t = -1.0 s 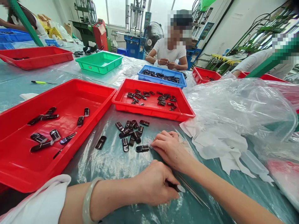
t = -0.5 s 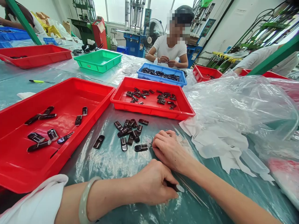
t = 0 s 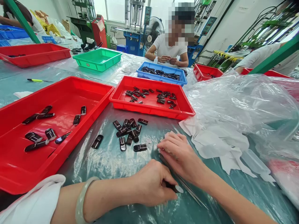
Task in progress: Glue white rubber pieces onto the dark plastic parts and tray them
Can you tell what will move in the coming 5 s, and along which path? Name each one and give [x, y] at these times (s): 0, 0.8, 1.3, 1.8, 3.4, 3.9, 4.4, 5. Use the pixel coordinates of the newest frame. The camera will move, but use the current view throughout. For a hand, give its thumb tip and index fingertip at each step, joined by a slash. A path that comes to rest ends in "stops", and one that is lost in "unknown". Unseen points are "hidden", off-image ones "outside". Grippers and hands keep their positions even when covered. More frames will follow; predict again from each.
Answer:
dark plastic part: [172, 186] [172, 186] [172, 186] [172, 186] [59, 126] hidden hidden hidden
dark plastic part: [97, 141] [97, 141] [97, 141] [97, 141] [97, 141] [109, 150] [125, 161] [181, 187]
left hand: [173, 197]/[171, 201] [173, 197]/[170, 201] [173, 197]/[167, 200] [175, 195]/[176, 202] [62, 131]/[68, 123] [94, 146]/[98, 141] [115, 164]/[126, 158] [195, 182]/[183, 181]
right hand: [164, 148]/[160, 153] [184, 193]/[178, 189] unknown

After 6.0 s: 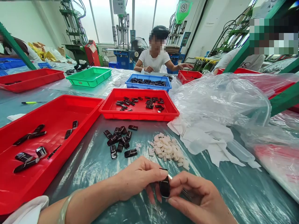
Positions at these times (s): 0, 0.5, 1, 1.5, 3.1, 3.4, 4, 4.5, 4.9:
dark plastic part: [164, 185] [162, 186] [164, 189] [169, 202] [169, 200] [167, 196] [169, 197] [170, 205] [169, 204]
metal tweezers: [171, 179] [171, 179] [189, 174] [223, 183] hidden hidden [218, 177] [197, 172] [194, 173]
left hand: [173, 171]/[167, 192] [169, 174]/[171, 194] [172, 190]/[175, 194] [176, 215]/[182, 210] [172, 210]/[181, 210] [174, 207]/[181, 210] [176, 196]/[179, 209] [176, 193]/[175, 214] [176, 194]/[175, 214]
right hand: [168, 195]/[169, 190] [174, 180]/[174, 179] [180, 171]/[181, 168] [191, 186]/[191, 177] unknown

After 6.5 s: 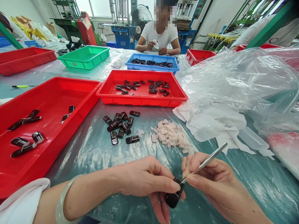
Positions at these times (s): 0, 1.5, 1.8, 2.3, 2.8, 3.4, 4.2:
dark plastic part: [174, 194] [176, 189] [175, 185] [171, 183] [170, 181] [171, 181] [175, 187]
metal tweezers: [206, 162] [176, 169] stops
translucent glue squeeze bottle: [206, 134] [206, 134] [206, 134] [206, 134] [206, 134] [206, 134] [197, 167]
white rubber insert: hidden [178, 174] [176, 173] [178, 183] [177, 182] [177, 182] [179, 186]
left hand: [187, 184]/[179, 206] [180, 200]/[195, 197] [180, 197]/[194, 195] [179, 197]/[189, 197] [177, 194]/[180, 201] [178, 196]/[182, 195] [183, 204]/[180, 202]
right hand: [187, 174]/[193, 174] [185, 178]/[179, 178] [185, 173]/[185, 179] [186, 182]/[185, 188] [183, 188]/[177, 187] [207, 137]/[231, 122] [207, 161]/[189, 157]

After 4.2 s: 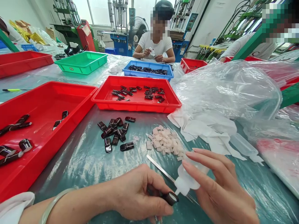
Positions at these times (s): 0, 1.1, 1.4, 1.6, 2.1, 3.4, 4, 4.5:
left hand: [176, 217]/[173, 215] [178, 216]/[169, 217] [179, 215]/[171, 220] [178, 214]/[172, 219] [176, 217]/[170, 221] [179, 215]/[173, 222] [181, 213]/[174, 218] [181, 212]/[174, 219]
right hand: [199, 169]/[182, 165] [198, 184]/[180, 175] [201, 188]/[182, 178] [205, 188]/[182, 178] [201, 183]/[179, 176] [199, 175]/[179, 175] [199, 173]/[181, 174] [201, 173]/[182, 175]

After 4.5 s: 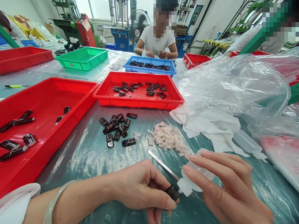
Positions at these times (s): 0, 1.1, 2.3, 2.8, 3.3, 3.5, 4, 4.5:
dark plastic part: [172, 193] [171, 194] [171, 193] [170, 200] [165, 192] [162, 188] [161, 186] [163, 188]
translucent glue squeeze bottle: [197, 174] [198, 167] [195, 176] [202, 167] [209, 155] [212, 151] stops
white rubber insert: hidden [175, 193] hidden [173, 203] [169, 192] [165, 190] [165, 187] [166, 190]
left hand: [183, 205]/[175, 212] [181, 213]/[182, 207] [180, 211]/[172, 210] [177, 221]/[188, 205] [171, 210]/[178, 201] [165, 201]/[177, 197] [163, 199]/[175, 194] [166, 203]/[176, 196]
right hand: [203, 168]/[184, 170] [202, 163]/[191, 153] [201, 172]/[181, 169] [204, 166]/[194, 153] unknown

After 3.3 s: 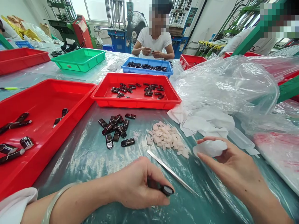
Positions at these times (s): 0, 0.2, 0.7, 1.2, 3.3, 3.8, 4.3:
dark plastic part: [164, 189] [161, 186] [161, 184] [162, 186] [160, 185] [161, 182] [163, 185]
flat whitish rubber piece: hidden hidden [178, 152] [177, 155] [165, 186] [164, 183] [168, 185]
left hand: [170, 206]/[177, 198] [165, 198]/[176, 194] [163, 196]/[174, 191] [165, 200]/[175, 193] [165, 194]/[160, 201] [164, 194]/[154, 194] [162, 197]/[165, 197]

